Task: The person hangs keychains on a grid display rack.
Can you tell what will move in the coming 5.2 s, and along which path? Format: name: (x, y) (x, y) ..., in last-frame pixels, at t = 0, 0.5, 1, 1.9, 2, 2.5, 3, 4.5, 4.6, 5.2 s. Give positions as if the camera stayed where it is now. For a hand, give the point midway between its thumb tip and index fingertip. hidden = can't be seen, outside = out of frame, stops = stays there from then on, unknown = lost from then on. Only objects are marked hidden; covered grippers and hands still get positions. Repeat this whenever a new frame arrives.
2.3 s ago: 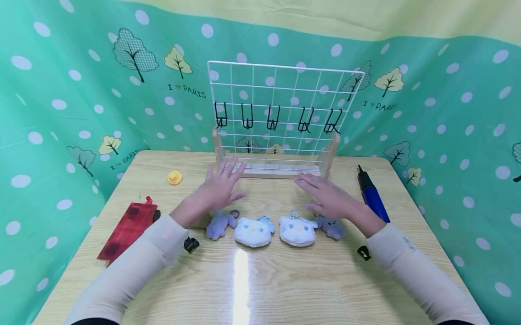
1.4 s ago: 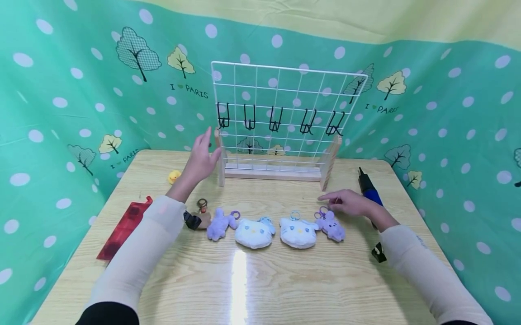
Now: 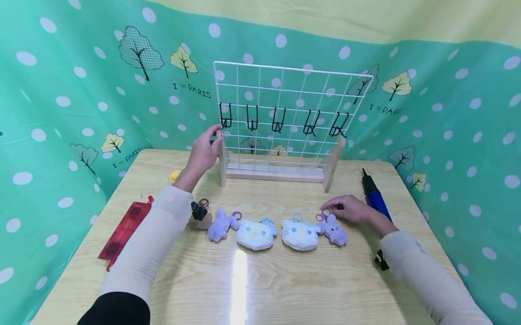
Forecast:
purple plush bunny keychain: (334, 231) (334, 232) (334, 232) (331, 192) (332, 192) (334, 172) (332, 160) (332, 150) stops
right hand: (326, 212) (329, 212) (328, 210) (336, 179) (338, 176) (343, 154) (344, 141) (344, 152) (342, 156) (324, 177)

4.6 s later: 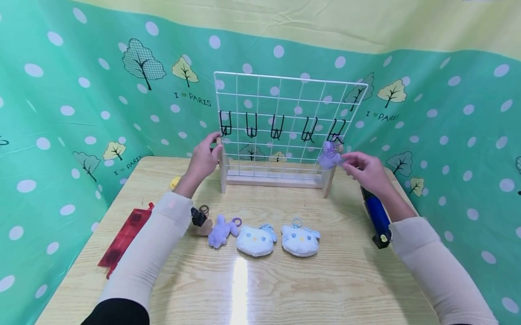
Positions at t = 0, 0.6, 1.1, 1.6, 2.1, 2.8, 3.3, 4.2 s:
right hand: (340, 161) (323, 182) (302, 200) (294, 212) (294, 218) (294, 223) (296, 221) (300, 219)

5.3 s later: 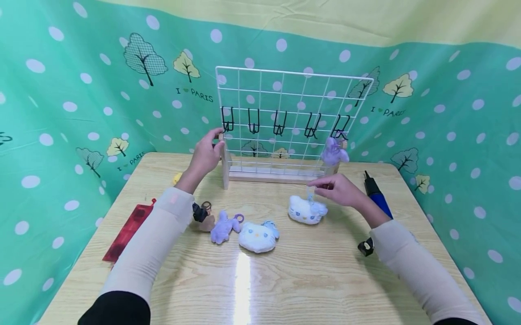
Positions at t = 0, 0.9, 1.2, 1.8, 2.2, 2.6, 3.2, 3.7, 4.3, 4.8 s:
white plush cat-face keychain: (307, 210) (308, 180) (311, 179) (313, 168) (310, 168) (306, 164) (305, 157) stops
right hand: (310, 189) (313, 162) (314, 155) (317, 141) (314, 139) (315, 138) (315, 146) (301, 163) (284, 186) (273, 206)

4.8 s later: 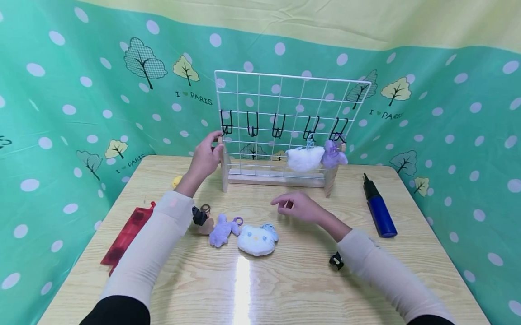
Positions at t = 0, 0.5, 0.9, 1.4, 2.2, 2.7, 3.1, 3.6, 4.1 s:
right hand: (272, 208) (268, 221) (266, 227) (265, 230) (271, 230) (271, 229) (270, 230) (272, 223) (274, 219)

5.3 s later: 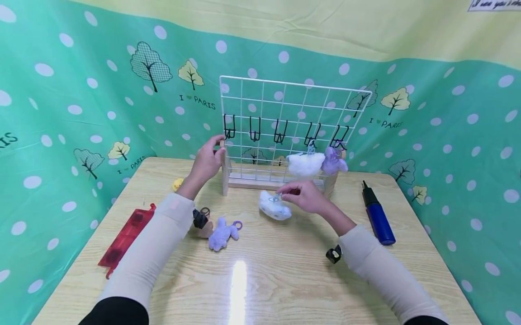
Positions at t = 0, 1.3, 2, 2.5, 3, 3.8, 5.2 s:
white plush cat-face keychain: (274, 207) (273, 171) (272, 163) (275, 163) (278, 167) stops
left hand: (221, 140) (221, 140) (221, 141) (221, 141) (221, 140) (211, 161) (203, 212)
right hand: (277, 196) (279, 150) (280, 142) (280, 142) (291, 154) (324, 158) (344, 147)

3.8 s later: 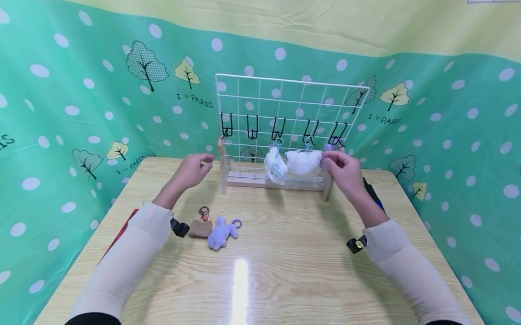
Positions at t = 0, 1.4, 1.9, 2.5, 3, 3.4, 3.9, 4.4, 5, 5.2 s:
brown plush keychain: (200, 228) (200, 228) (200, 228) (200, 228) (210, 216) (216, 208) (227, 197) (238, 190) (244, 176) (246, 174)
left hand: (209, 160) (201, 212) (200, 213) (200, 207) (204, 198) (212, 189) (223, 177) (233, 170) (240, 154) (242, 148)
right hand: (322, 156) (342, 145) stops

